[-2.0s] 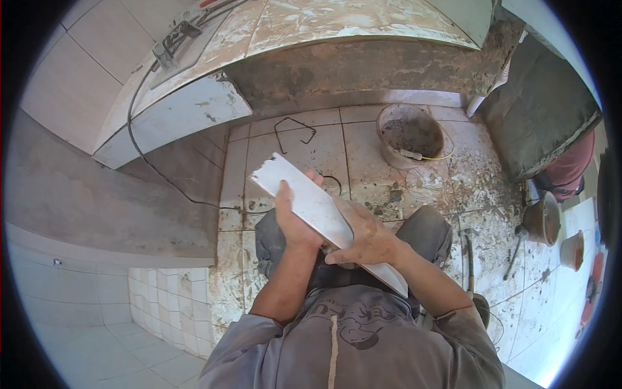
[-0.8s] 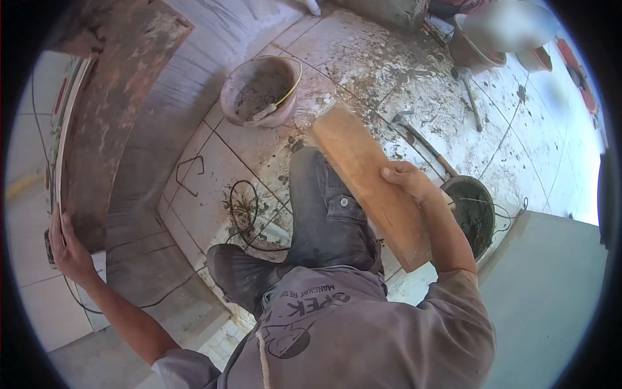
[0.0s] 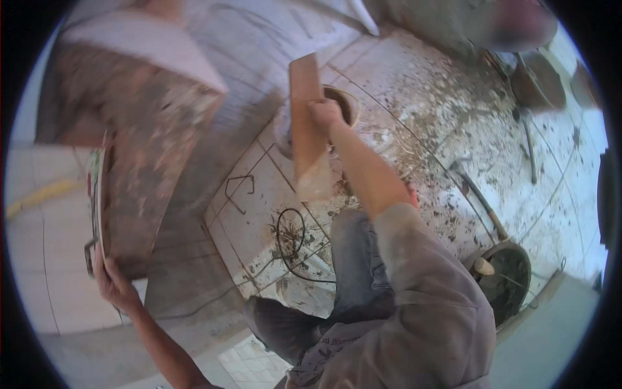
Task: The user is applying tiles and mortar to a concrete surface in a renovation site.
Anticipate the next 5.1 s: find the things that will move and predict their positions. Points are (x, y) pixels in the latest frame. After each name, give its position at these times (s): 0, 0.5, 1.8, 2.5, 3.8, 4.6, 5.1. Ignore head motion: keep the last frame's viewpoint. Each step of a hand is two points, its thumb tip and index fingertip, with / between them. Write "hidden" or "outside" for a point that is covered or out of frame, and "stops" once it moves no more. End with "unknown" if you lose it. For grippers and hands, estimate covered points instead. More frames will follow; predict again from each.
long tile strip, white face and brown back: (309, 128) (313, 127) (296, 150) stops
chisel with orange handle: (413, 197) (413, 197) (420, 178) (281, 257) (129, 306) (108, 297) (113, 294)
claw hammer with long wooden handle: (480, 198) (480, 198) (480, 198) (466, 189) (345, 307) outside outside
left hand: (105, 259)/(98, 247) (92, 263)/(88, 258) (226, 261)/(201, 240) (310, 258)/(290, 232) (163, 263)/(124, 271) (101, 249)/(101, 264) (126, 251)/(116, 259)
right hand: (309, 103)/(314, 104) (311, 111)/(321, 112) (417, 178)/(425, 172) (465, 187)/(474, 189) (370, 245)/(374, 230) (390, 344)/(372, 295) (303, 367)/(291, 313)

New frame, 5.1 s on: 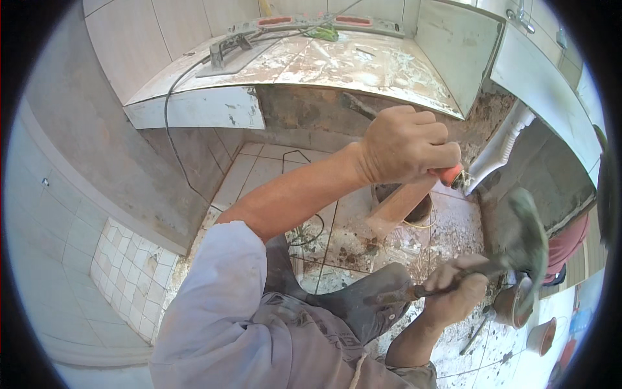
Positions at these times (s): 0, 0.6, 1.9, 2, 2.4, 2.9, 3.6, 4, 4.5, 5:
chisel with orange handle: (406, 141) (404, 135) (395, 145) (396, 143) (393, 149) (388, 147) (389, 142) (387, 155) (387, 151) (386, 148)
claw hammer with long wooden handle: (465, 278) (460, 265) (444, 290) (446, 292) (442, 274) (438, 283) (425, 264) (413, 282) (389, 292) (432, 315)
left hand: (455, 166)/(440, 152) (450, 154)/(438, 141) (444, 165)/(432, 156) (444, 164)/(431, 153) (441, 166)/(429, 155) (434, 171)/(425, 158) (432, 170)/(427, 158) (428, 182)/(423, 172) (432, 181)/(425, 171) (430, 180)/(419, 167)
right hand: (478, 275)/(458, 261) (478, 274)/(451, 258) (457, 299)/(437, 278) (463, 304)/(443, 280) (448, 287)/(428, 268) (441, 280)/(422, 270) (431, 305)/(423, 282) (423, 294)/(401, 278) (380, 304)/(377, 284) (415, 329)/(398, 288)

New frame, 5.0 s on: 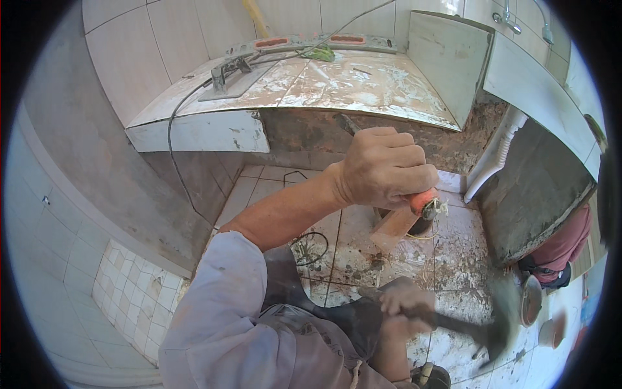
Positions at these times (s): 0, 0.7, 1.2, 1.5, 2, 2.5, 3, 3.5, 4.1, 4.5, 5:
chisel with orange handle: (389, 166) (387, 166) (385, 171) (386, 163) (391, 160) (385, 168) (385, 162) (388, 163) (382, 161) (384, 164) (387, 184)
claw hammer with long wooden handle: (442, 321) (452, 332) (435, 321) (432, 319) (449, 291) (437, 306) (456, 354) (452, 312) (417, 277) (450, 347) (434, 301)
left hand: (432, 193)/(420, 182) (429, 191)/(420, 180) (427, 199)/(418, 185) (431, 189)/(422, 176) (431, 179)/(422, 173) (432, 195)/(422, 183) (435, 189)/(418, 176) (434, 190)/(422, 181) (426, 187)/(416, 176) (426, 189)/(417, 180) (430, 207)/(421, 196)
right hand: (427, 336)/(407, 299) (441, 344)/(417, 312) (423, 334)/(403, 307) (422, 333)/(400, 307) (413, 329)/(416, 308) (435, 320)/(410, 298) (450, 358)/(435, 321) (403, 303)/(417, 295) (412, 295)/(392, 296) (447, 354)/(430, 325) (435, 315)/(411, 297)

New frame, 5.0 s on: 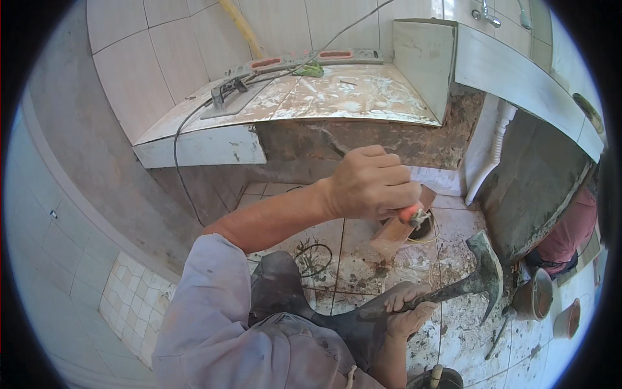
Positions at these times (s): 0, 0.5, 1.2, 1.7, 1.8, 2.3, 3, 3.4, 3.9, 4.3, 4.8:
chisel with orange handle: (373, 181) (373, 166) (318, 153) (327, 197) (321, 198) (322, 173) (318, 172) (310, 195) (305, 230) (321, 260) (360, 207)
claw hammer with long wooden handle: (434, 297) (442, 312) (413, 278) (418, 291) (416, 291) (409, 308) (431, 302) (429, 274) (414, 271) (427, 303) (448, 306)
left hand: (416, 199)/(406, 189) (419, 184)/(408, 177) (361, 158)/(347, 156) (361, 203)/(353, 197) (352, 203)/(344, 197) (330, 172)/(319, 168) (326, 171)/(315, 164) (317, 197)/(306, 192) (320, 230)/(308, 224) (335, 259)/(318, 252) (399, 222)/(397, 215)
right hand: (435, 310)/(411, 295) (437, 320)/(410, 300) (403, 296)/(386, 290) (413, 301)/(394, 298) (413, 298)/(397, 302) (402, 304)/(399, 313) (426, 296)/(421, 304) (418, 275)/(415, 285) (407, 275)/(411, 282) (424, 295)/(422, 304) (459, 285)/(450, 297)

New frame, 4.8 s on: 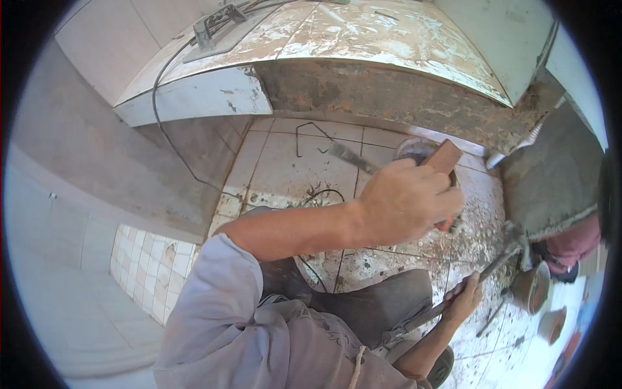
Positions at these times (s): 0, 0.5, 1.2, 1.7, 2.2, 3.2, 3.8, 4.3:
chisel with orange handle: (397, 187) (423, 155) (390, 151) (389, 154) (404, 158) (362, 148) (359, 155) (350, 163)
claw hammer with long wooden handle: (460, 293) (367, 353) (320, 345) (330, 367) (362, 376) (317, 356) outside outside
left hand: (440, 214)/(442, 209) (478, 197)/(473, 186) (460, 201)/(445, 193) (466, 201)/(447, 183) (459, 198)/(452, 171) (441, 188)/(426, 162) (436, 200)/(427, 173) (428, 207)/(414, 183)
right hand: (476, 273)/(464, 283) (458, 334)/(438, 327) (385, 350)/(370, 322) (397, 337)/(379, 316) (410, 352)/(390, 324) (401, 340)/(379, 315) outside/(395, 358) (415, 383)/(394, 349)

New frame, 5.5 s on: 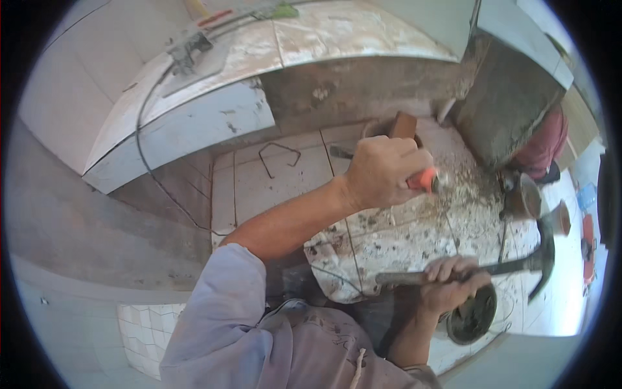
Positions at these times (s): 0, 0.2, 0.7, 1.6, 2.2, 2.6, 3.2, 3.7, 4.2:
chisel with orange handle: (384, 167) (330, 185) (325, 250) (334, 231) (334, 231) (334, 231) (334, 231) (334, 231) hidden
claw hammer with long wooden handle: (471, 272) (396, 249) (373, 262) (377, 252) stops
mortar trowel with wooden handle: (470, 285) (470, 285) (470, 285) (478, 303) (482, 314) (483, 311) (480, 323) (496, 320) (513, 316)
left hand: (428, 173)/(415, 160) (353, 161)/(346, 167) (328, 222)/(328, 227) (305, 180)/(305, 181) (331, 204)/(329, 204) (334, 203)/(334, 204) (345, 224)/(344, 225) (371, 226)/(369, 226) (398, 230)/(394, 228)
right hand: (484, 272)/(456, 263) (407, 227)/(401, 240) (376, 251)/(373, 257) (469, 282)/(469, 286) (484, 319)/(481, 327) (479, 325)/(474, 327) (491, 333)/(495, 332) (507, 324)/(509, 324) (525, 329)/(527, 326)

